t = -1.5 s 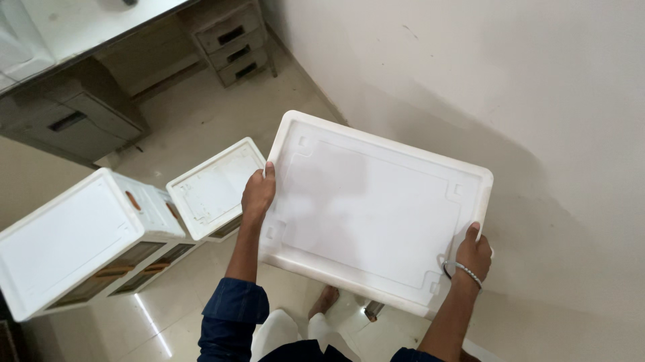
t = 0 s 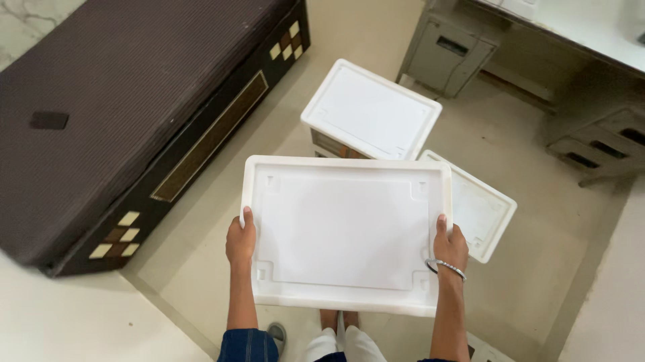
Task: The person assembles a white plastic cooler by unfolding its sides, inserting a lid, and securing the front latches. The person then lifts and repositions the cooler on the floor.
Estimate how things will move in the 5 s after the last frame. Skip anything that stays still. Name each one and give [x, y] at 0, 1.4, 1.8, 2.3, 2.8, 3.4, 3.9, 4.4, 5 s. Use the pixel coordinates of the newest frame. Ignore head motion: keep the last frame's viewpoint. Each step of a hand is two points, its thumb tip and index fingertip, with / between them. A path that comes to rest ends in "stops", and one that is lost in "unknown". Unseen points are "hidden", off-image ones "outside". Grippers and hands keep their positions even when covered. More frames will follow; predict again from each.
white plastic lid: [346, 233] [296, 239] [297, 238] [293, 241] [291, 244] [290, 242] [289, 239] stops
left hand: [247, 209]/[248, 220] [237, 265]/[229, 265] [246, 263]/[238, 264] [245, 269]/[235, 274] [242, 278]/[232, 282] [236, 281]/[230, 280] [233, 278]/[227, 278] stops
right hand: [442, 219]/[443, 233] [340, 208]/[350, 206] [332, 214]/[344, 207] [323, 210]/[337, 202] [321, 210]/[332, 202] [326, 200]/[332, 199] [325, 202]/[331, 200] [325, 200]/[329, 197] [326, 200]/[328, 195]

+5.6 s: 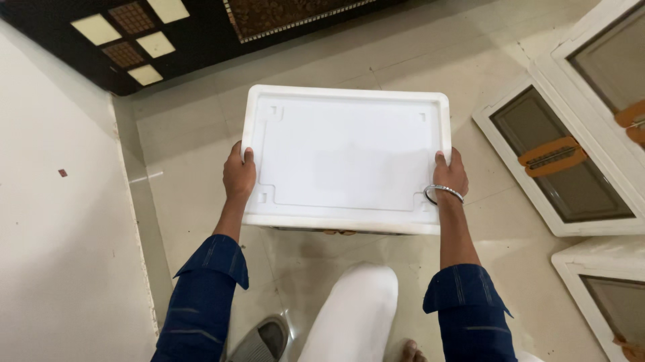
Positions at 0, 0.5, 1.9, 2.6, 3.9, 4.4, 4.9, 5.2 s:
left hand: [248, 147]/[244, 140] [250, 148]/[248, 142] [253, 146]/[247, 145] [247, 148]/[236, 153] [251, 148]/[234, 162] [251, 146]/[232, 159] [251, 147]/[233, 158] [261, 143]/[243, 153]
right hand: [440, 152]/[450, 147] [420, 146]/[449, 135] [441, 183]/[454, 175] [441, 179]/[454, 172] [440, 182]/[448, 174] [440, 182]/[449, 172] [445, 180]/[452, 170] [460, 180]/[466, 172]

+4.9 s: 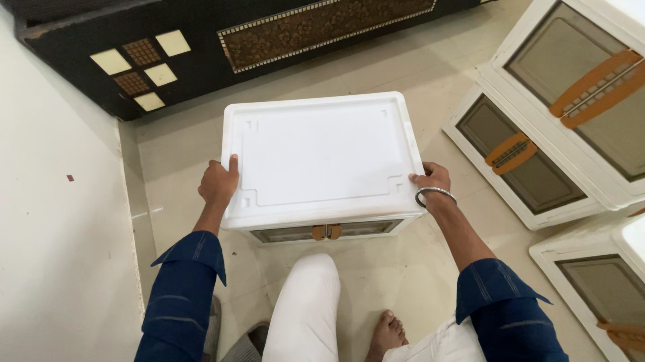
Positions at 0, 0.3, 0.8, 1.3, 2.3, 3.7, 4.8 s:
white plastic lid: [321, 158] [328, 157] [379, 163] [455, 194] [583, 323] outside [511, 356]
white cooler box with orange latches: [326, 229] [324, 227] [295, 167] stops
left hand: [235, 157]/[220, 170] [244, 154]/[229, 165] [299, 141]/[283, 149] [395, 143]/[376, 145] [567, 233]/[536, 225] [502, 291]/[492, 280] [485, 286]/[480, 274]
right hand: [412, 176]/[417, 167] [424, 174]/[429, 167] [474, 189]/[494, 200] [556, 243]/[561, 266] outside outside outside

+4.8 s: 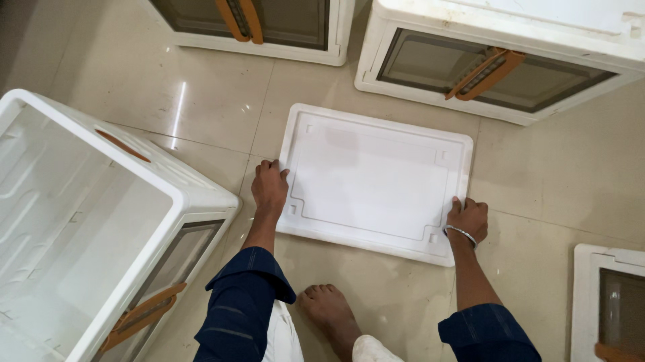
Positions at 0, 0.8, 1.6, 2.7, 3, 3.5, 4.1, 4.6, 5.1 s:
white plastic lid: [373, 183] [350, 171] stops
white cooler box with orange latches: [91, 236] [91, 236] [91, 236] [91, 236] [127, 207] [123, 207] [122, 211] [120, 210] [125, 207]
left hand: [286, 171]/[277, 164] [275, 146]/[274, 135] outside outside outside outside outside outside outside
right hand: [455, 199]/[463, 204] [404, 158]/[408, 143] [156, 149]/[155, 116] [66, 188]/[20, 149] [69, 179]/[24, 138] [67, 182]/[41, 153] [68, 178]/[40, 153] [64, 177]/[32, 148] [72, 172]/[61, 140]

